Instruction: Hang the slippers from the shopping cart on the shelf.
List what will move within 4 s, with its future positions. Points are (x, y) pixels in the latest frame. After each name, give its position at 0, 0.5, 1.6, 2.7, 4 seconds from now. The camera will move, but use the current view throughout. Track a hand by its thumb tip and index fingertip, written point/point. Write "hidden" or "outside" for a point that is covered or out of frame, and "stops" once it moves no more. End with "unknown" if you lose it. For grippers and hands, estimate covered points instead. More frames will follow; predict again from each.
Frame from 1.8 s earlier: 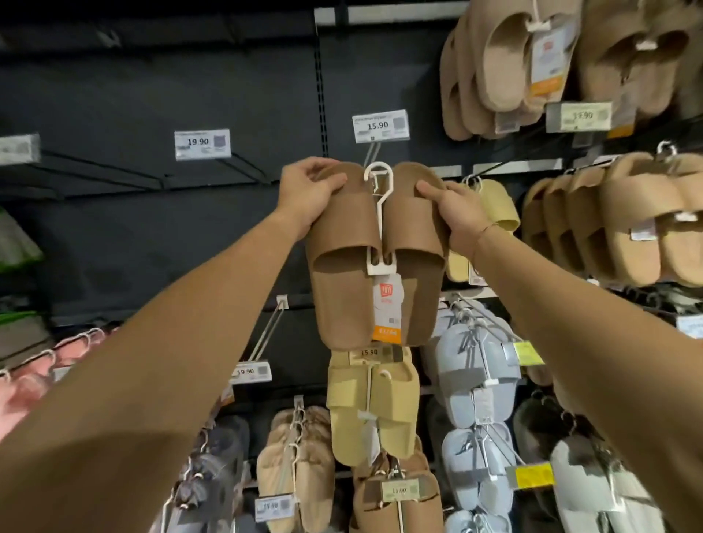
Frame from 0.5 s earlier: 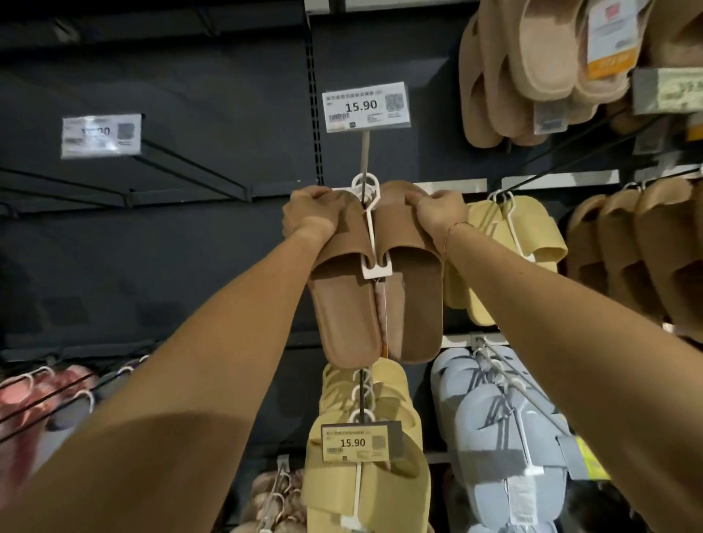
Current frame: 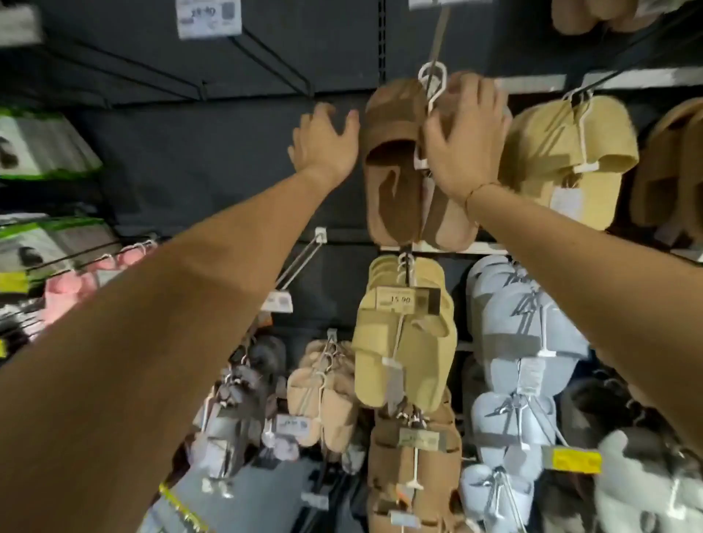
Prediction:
pair of brown slippers: (426, 163) (426, 184) stops
pair of bright yellow slippers: hidden outside outside outside (238, 427)
left hand: (352, 114)/(335, 118) (215, 388)/(208, 409) outside outside (226, 366)/(223, 357)
right hand: (438, 112)/(457, 86) (202, 395)/(224, 379) outside outside (295, 409)/(318, 387)

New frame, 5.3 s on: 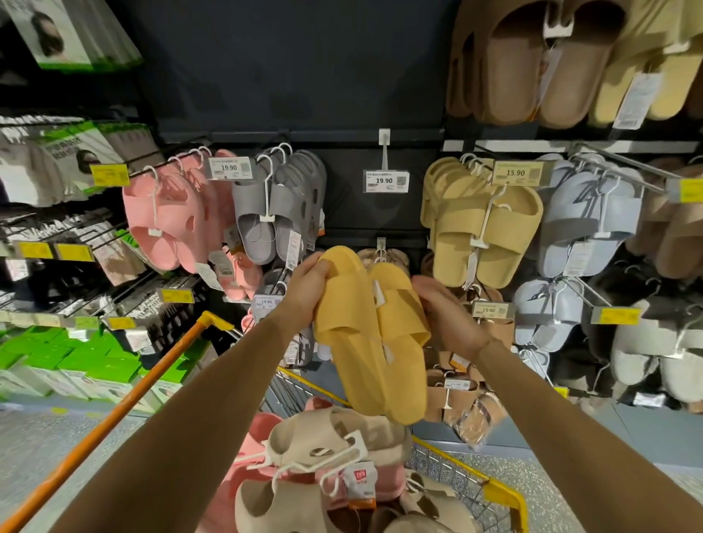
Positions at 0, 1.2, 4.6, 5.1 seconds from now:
pair of bright yellow slippers: (371, 332) (359, 342) (381, 230) (383, 238)
left hand: (332, 266)/(331, 255) (338, 288)/(338, 278) (358, 197)/(360, 188) (356, 208)/(357, 198)
right hand: (409, 286)/(401, 280) (399, 312)/(405, 312) unknown

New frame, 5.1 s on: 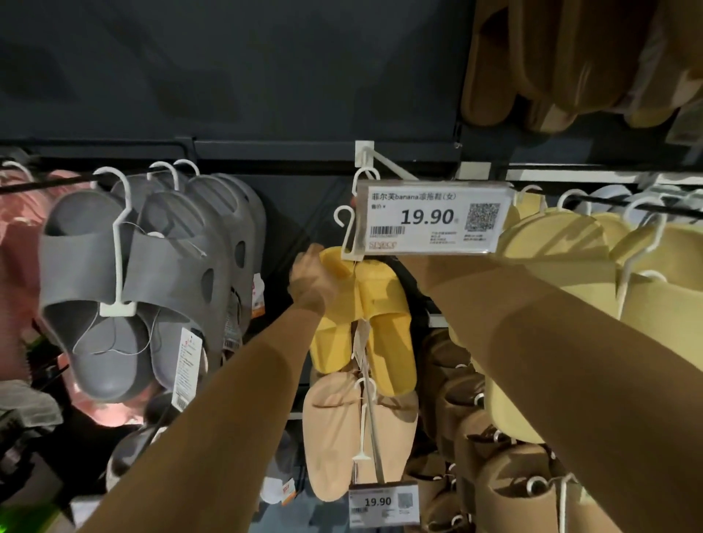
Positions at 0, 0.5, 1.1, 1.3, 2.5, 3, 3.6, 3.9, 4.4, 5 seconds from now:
pair of bright yellow slippers: (362, 319) (370, 332) (388, 348) stops
left hand: (318, 274)/(319, 256) (348, 274)/(344, 260) outside unknown

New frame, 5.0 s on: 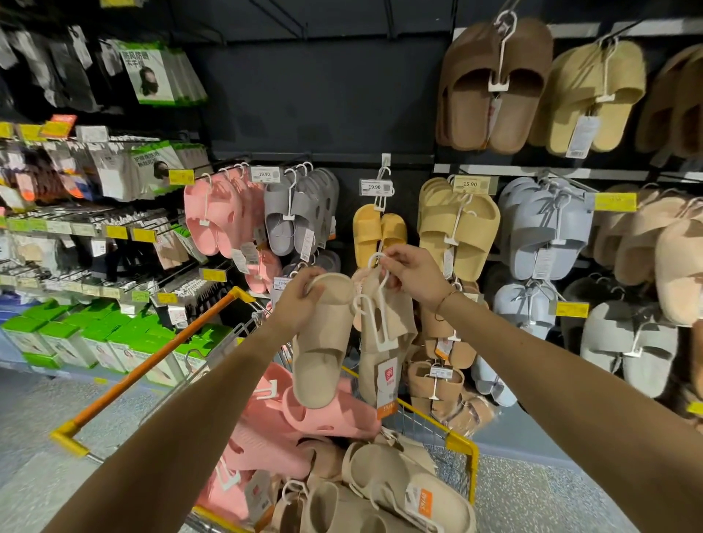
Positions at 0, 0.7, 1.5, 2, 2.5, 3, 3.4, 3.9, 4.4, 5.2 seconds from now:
pair of beige slippers: (354, 339) (362, 328) (386, 285) (398, 270) (407, 258) (397, 232) (395, 244) (402, 251) stops
left hand: (322, 287)/(325, 277) (325, 312)/(329, 307) (347, 219)/(357, 219) (363, 185)/(366, 188) (377, 266)/(373, 260) (359, 172)/(358, 172) (375, 186)/(373, 187) (381, 183)/(379, 186) (374, 184)/(378, 182) (370, 179)/(374, 179)
right hand: (383, 260)/(381, 265) (405, 216)/(400, 220) (387, 150)/(382, 154) (414, 123)/(408, 127) (431, 110)/(424, 116) (429, 119)/(427, 127) (422, 120)/(419, 123) (427, 135)/(423, 141) (431, 146)/(428, 155) (424, 133)/(420, 139)

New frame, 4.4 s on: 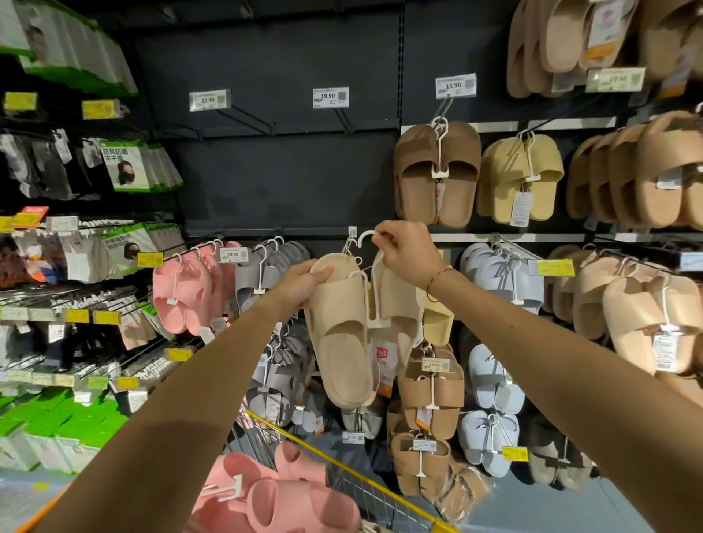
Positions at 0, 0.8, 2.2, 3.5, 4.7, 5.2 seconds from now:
pair of beige slippers: (365, 324) (367, 318) (325, 248) (318, 243) (324, 248) (330, 258)
left hand: (331, 268)/(335, 266) (328, 263)/(332, 262) (301, 190)/(306, 191) (297, 187)/(299, 188) (285, 182)/(289, 182) (309, 195)/(314, 195)
right hand: (377, 236)/(376, 242) (371, 224)/(369, 229) (344, 173)/(341, 178) (331, 165)/(329, 169) (333, 189)/(331, 194) (332, 188)/(332, 197)

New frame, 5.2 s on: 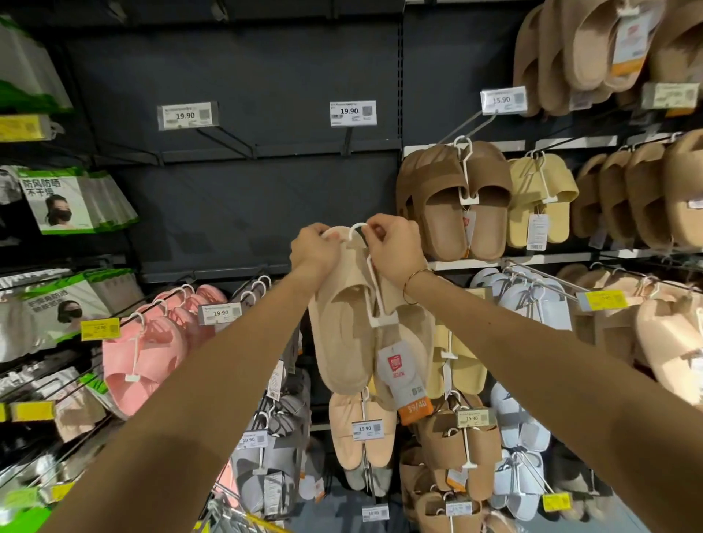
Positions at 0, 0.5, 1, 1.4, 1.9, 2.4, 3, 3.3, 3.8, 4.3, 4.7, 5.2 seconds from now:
pair of beige slippers: (368, 316) (372, 306) (368, 254) (359, 220) (356, 224) (367, 222) (358, 212) (352, 208) stops
left hand: (331, 235)/(337, 235) (338, 241)/(348, 238) (343, 165)/(349, 167) (343, 130)/(344, 132) (345, 130)/(349, 128) (342, 138)/(342, 136) (352, 180)/(348, 175) (359, 212)/(353, 190) (355, 220)/(348, 209) (334, 297)/(339, 280) outside outside
right hand: (367, 227)/(366, 238) (372, 218)/(372, 224) (362, 164)/(358, 170) (363, 129)/(355, 127) (366, 130)/(358, 120) (362, 135)/(360, 136) (359, 154)/(352, 160) (350, 165)/(355, 163) (336, 199)/(344, 195) (334, 291)/(334, 282) outside outside

